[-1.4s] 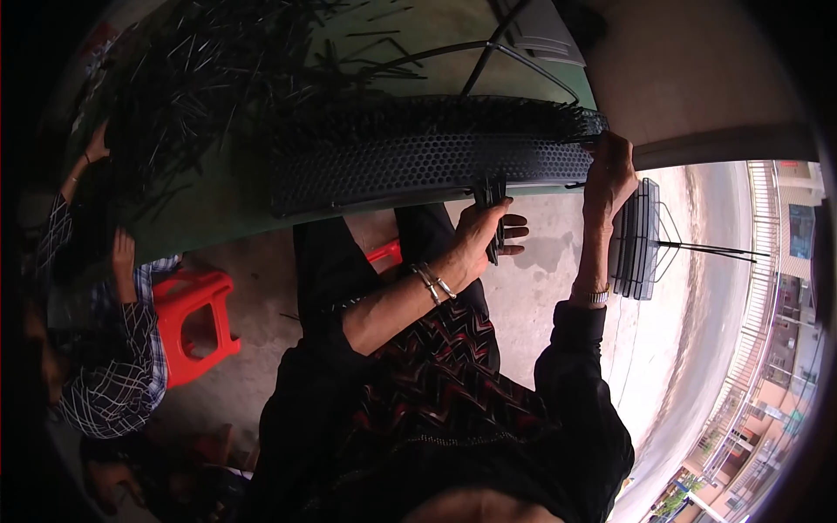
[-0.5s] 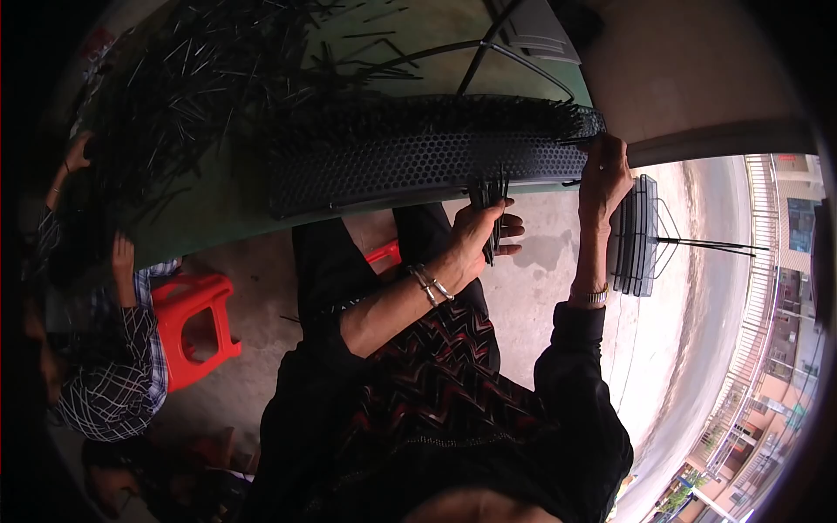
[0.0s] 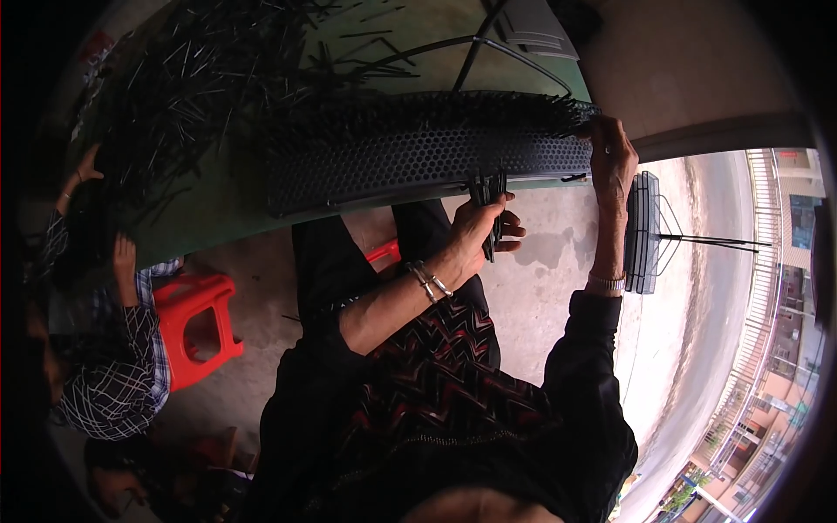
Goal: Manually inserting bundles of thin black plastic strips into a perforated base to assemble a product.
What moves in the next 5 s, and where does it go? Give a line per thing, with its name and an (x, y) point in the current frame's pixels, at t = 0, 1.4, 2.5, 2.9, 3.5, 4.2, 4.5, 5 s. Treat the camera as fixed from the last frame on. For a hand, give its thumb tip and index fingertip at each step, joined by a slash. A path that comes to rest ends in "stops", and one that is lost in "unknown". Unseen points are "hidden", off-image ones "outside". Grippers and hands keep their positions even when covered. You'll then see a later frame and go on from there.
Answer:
small bunch of black plastic strips: hidden hidden (593, 146) (586, 135) (582, 129) hidden hidden hidden
right hand: (599, 125)/(597, 120) (577, 136)/(584, 121) (623, 148)/(618, 143) (613, 132)/(607, 127) (605, 125)/(600, 121) (588, 139)/(586, 124) (543, 161)/(537, 150) (532, 174)/(526, 173)

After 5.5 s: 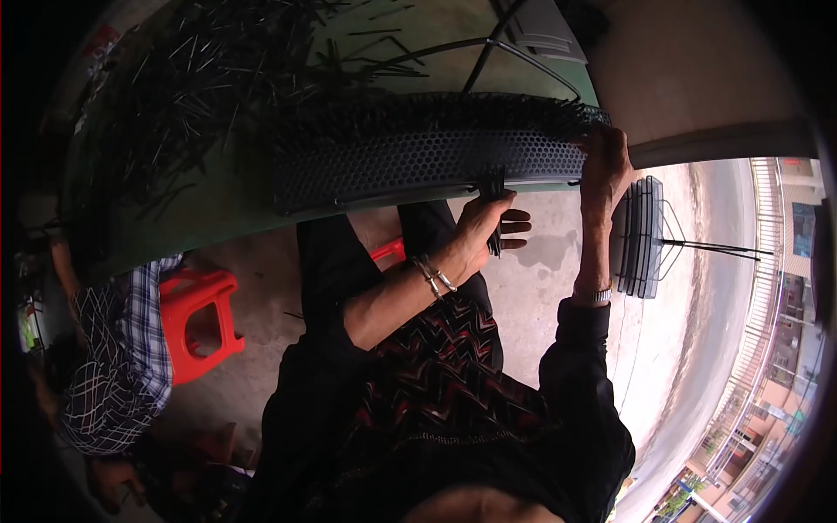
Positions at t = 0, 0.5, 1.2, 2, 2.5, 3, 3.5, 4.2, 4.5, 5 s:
right hand: (598, 129)/(594, 126) (595, 127)/(590, 122) (594, 129)/(589, 122) (586, 131)/(583, 120) (589, 121)/(585, 114) (576, 122)/(570, 120) (541, 166)/(534, 157) (595, 139)/(591, 135) (593, 132)/(589, 125) (592, 132)/(587, 126)

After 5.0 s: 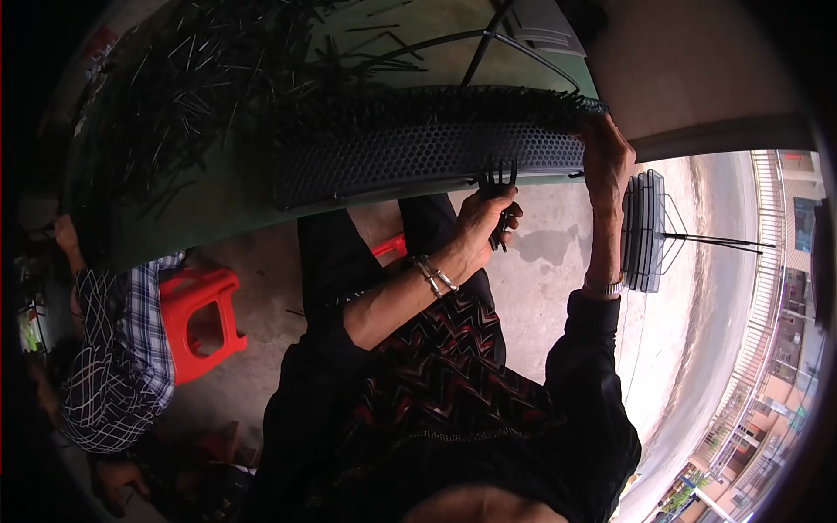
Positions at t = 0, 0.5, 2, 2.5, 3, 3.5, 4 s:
left hand: (513, 187)/(513, 196) (506, 187)/(512, 193) (507, 186)/(512, 196) (511, 188)/(519, 196) (518, 188)/(524, 196) (516, 192)/(525, 204) (517, 198)/(522, 212)
right hand: (590, 123)/(585, 117) (591, 120)/(588, 113) (604, 138)/(599, 136) (595, 126)/(591, 123) (571, 121)/(574, 125) (533, 174)/(527, 176) (550, 170)/(541, 172)

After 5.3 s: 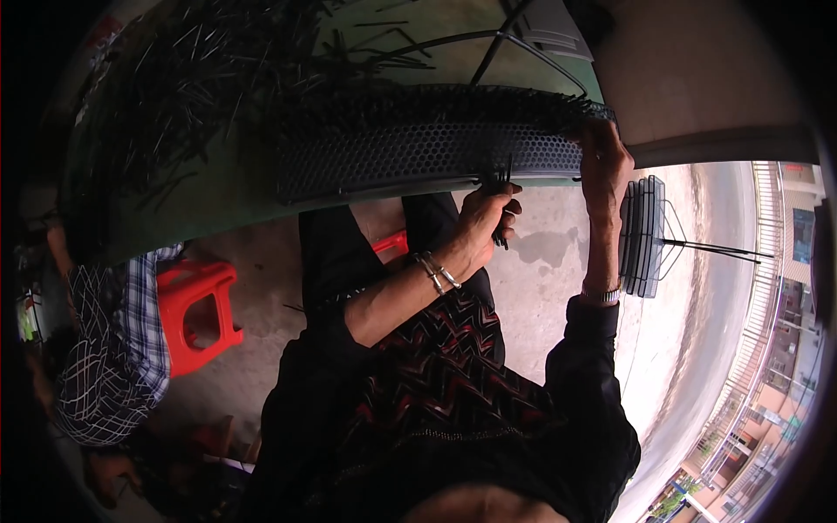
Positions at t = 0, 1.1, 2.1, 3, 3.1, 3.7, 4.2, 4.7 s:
right hand: (587, 129)/(584, 123) (529, 172)/(518, 170) (583, 128)/(580, 127) (567, 120)/(566, 115) (564, 121)/(562, 114) (537, 151)/(544, 133) (531, 173)/(525, 174) (551, 165)/(543, 165)

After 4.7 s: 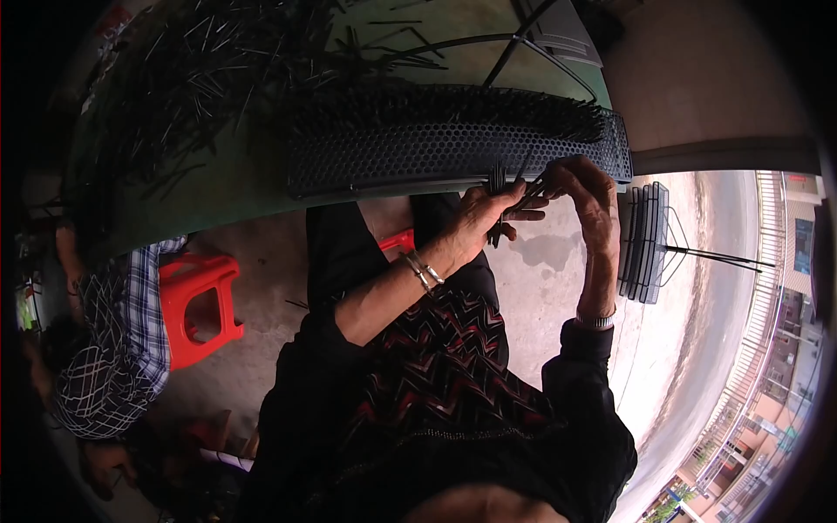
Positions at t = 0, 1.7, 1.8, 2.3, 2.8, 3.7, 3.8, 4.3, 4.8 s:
bundle of black plastic strips: (497, 200) (495, 200) (496, 199) (494, 197) (494, 197) (490, 196) (500, 199) (499, 198) (520, 196)
left hand: (526, 183)/(535, 191) (506, 185)/(519, 196) (508, 185)/(522, 197) (505, 186)/(519, 197) (505, 185)/(520, 196) (503, 176)/(512, 198) (513, 178)/(521, 199) (512, 183)/(521, 200) (535, 199)/(544, 209)
right hand: (560, 169)/(552, 169) (579, 126)/(578, 118) (577, 126)/(577, 119) (572, 125)/(574, 121) (572, 131)/(572, 122) (610, 146)/(609, 146) (608, 142)/(607, 142) (585, 142)/(583, 138) (558, 173)/(553, 177)

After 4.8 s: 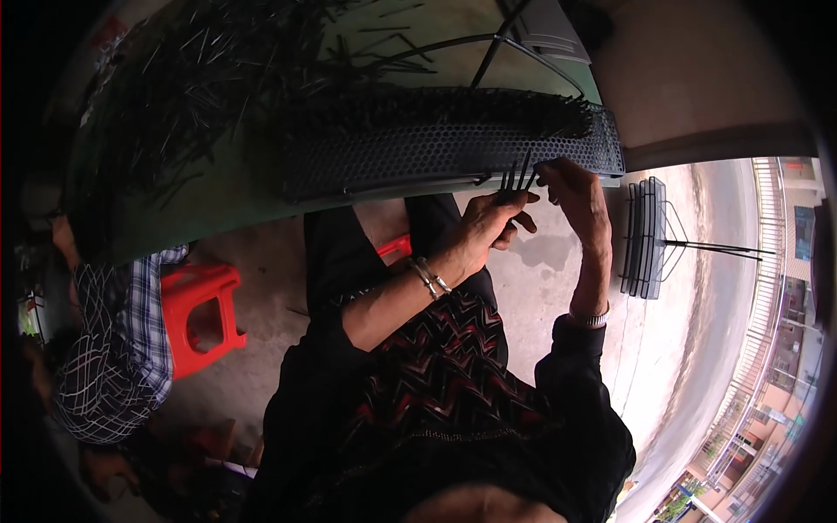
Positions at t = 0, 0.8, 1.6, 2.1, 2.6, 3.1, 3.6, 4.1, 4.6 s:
right hand: (548, 168)/(544, 173) (565, 138)/(565, 140) (603, 136)/(598, 135) (597, 136)/(592, 133) (601, 134)/(595, 129) (582, 141)/(582, 133) (551, 171)/(549, 173) (608, 139)/(607, 135) (606, 139)/(601, 136)

